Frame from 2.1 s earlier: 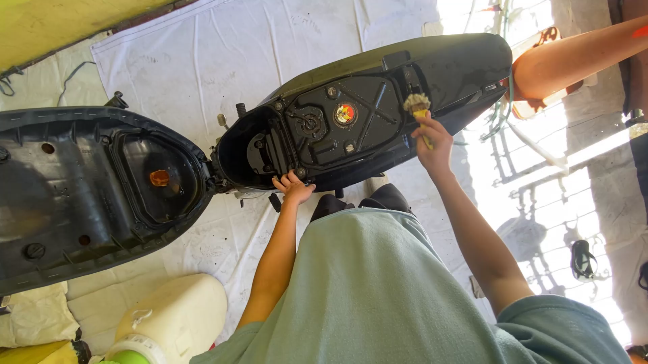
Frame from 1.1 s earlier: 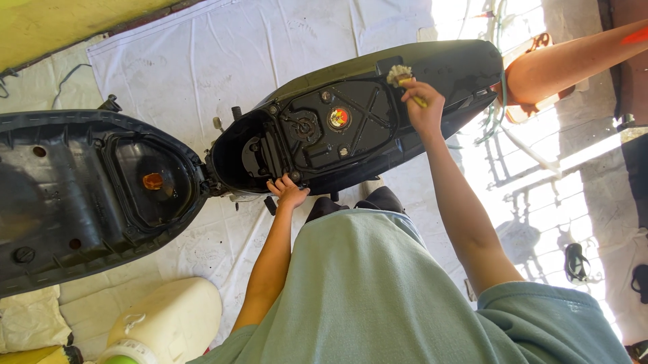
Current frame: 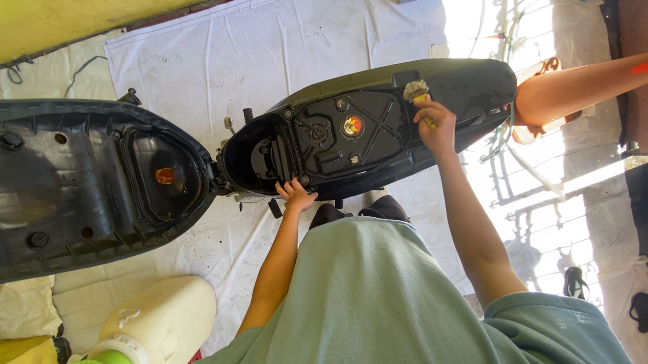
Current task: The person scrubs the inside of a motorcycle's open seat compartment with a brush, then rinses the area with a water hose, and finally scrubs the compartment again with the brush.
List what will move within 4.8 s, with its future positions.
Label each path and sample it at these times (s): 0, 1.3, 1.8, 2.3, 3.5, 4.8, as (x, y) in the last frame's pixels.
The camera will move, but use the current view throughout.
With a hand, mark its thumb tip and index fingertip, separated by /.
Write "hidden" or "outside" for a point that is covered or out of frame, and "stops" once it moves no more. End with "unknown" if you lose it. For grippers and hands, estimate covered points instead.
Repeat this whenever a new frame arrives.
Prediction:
yellow-handled brush: (421, 101) (414, 100) (422, 92) (430, 135) (412, 119) (377, 161)
right hand: (421, 113)/(415, 121) (417, 110)/(409, 115) (423, 103)/(415, 107) (427, 146)/(422, 148) (411, 131)/(406, 135) (376, 173)/(373, 179)

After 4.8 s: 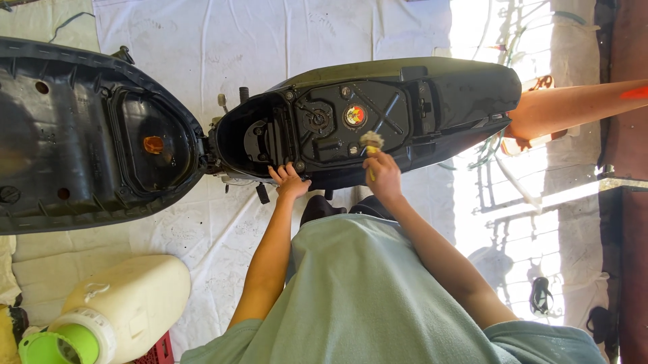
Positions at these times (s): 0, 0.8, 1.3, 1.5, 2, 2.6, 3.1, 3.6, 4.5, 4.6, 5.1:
yellow-handled brush: (372, 152) (398, 143) (354, 158) (384, 143) (372, 145) (375, 124) (394, 96) (399, 102) (377, 94) (390, 96) (397, 123)
left hand: (309, 179)/(290, 164) (308, 178)/(291, 161) (305, 180)/(290, 160) (304, 178)/(289, 160) (310, 167)/(288, 162) (316, 161)/(285, 157) stops
right hand: (368, 163)/(365, 169) (392, 155)/(389, 158) (350, 172)/(347, 177) (377, 156)/(374, 158) (367, 158)/(364, 163) (373, 139)/(369, 145) (388, 110)/(386, 115) (392, 118)/(390, 121) (379, 115)/(375, 112) (391, 118)/(386, 114) (394, 145)/(391, 139)

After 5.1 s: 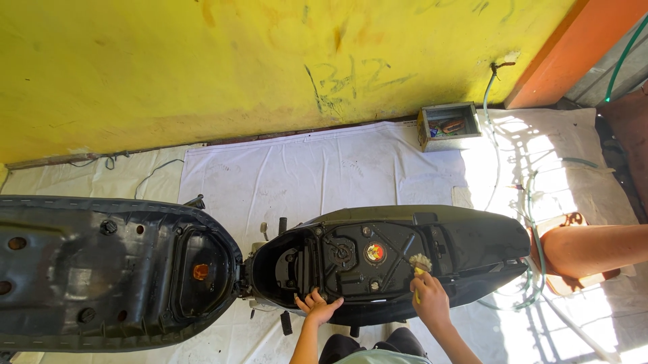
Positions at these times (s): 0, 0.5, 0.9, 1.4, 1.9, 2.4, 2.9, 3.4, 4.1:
yellow-handled brush: (419, 272) (423, 262) (426, 266) (401, 283) (395, 281) (417, 271) (422, 280) (389, 300) (419, 285)
right hand: (419, 294)/(414, 288) (421, 278)/(418, 275) (426, 282)/(421, 280) (402, 304)/(398, 300) (396, 302)/(391, 298) (413, 290)/(410, 286) (419, 296)/(416, 296) (389, 318)/(386, 317) (416, 300)/(412, 305)

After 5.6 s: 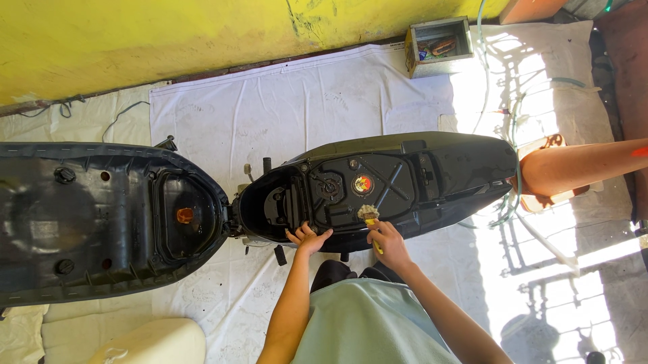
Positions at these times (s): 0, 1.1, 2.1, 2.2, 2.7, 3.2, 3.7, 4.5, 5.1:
yellow-handled brush: (372, 223) (404, 201) (369, 226) (386, 218) (356, 238) (397, 214) (401, 209) (397, 203) (411, 198)
right hand: (372, 238)/(371, 245) (400, 213)/(398, 218) (370, 239)/(369, 246) (386, 231)/(382, 237) (358, 250)/(356, 259) (394, 225)/(390, 232) (399, 220)/(396, 227) (399, 215)/(394, 220) (408, 209)/(405, 215)

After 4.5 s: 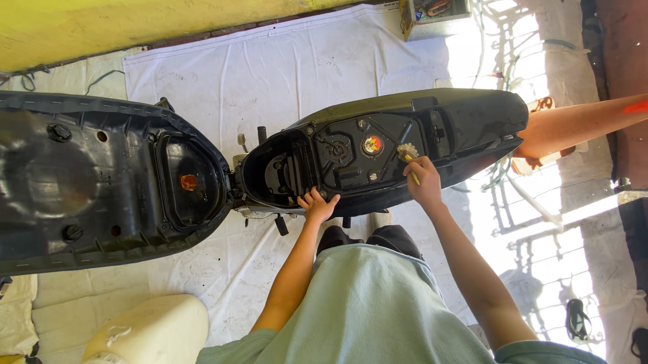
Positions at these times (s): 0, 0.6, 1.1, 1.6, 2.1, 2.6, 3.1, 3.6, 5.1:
yellow-handled brush: (409, 160) (423, 155) (409, 135) (382, 130) (335, 148) (369, 176) (377, 196) (409, 184) (344, 203)
left hand: (338, 193)/(314, 188) (339, 194)/(316, 190) (339, 194)/(316, 189) (341, 195)/(318, 191) (340, 197)/(317, 193) (337, 196)/(317, 192) (337, 198)/(319, 190) (337, 202)/(320, 192) (331, 209)/(325, 196)
right hand: (410, 172)/(406, 177) (419, 166)/(416, 172) (409, 147)/(404, 152) (383, 142)/(380, 147) (336, 158)/(336, 163) (370, 188)/(369, 195) (378, 208)/(373, 216) (407, 193)/(401, 201) (347, 211)/(347, 219)

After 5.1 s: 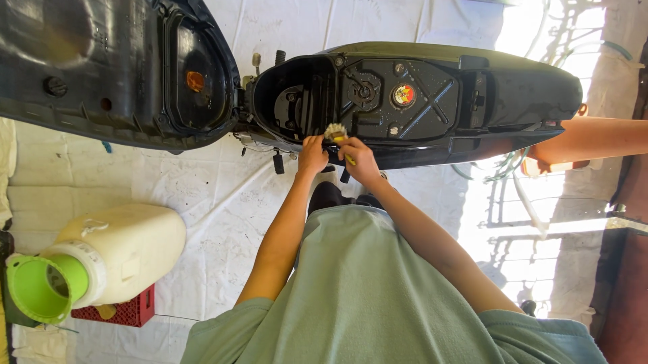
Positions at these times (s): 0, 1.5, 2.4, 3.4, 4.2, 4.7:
yellow-handled brush: (341, 142) (334, 144) (352, 135) (378, 137) (431, 136) (438, 132)
right hand: (342, 151)/(340, 159) (334, 159)/(338, 169) (353, 148)/(350, 158) (377, 154)/(375, 162) (424, 149)/(420, 154) (430, 146)/(427, 150)

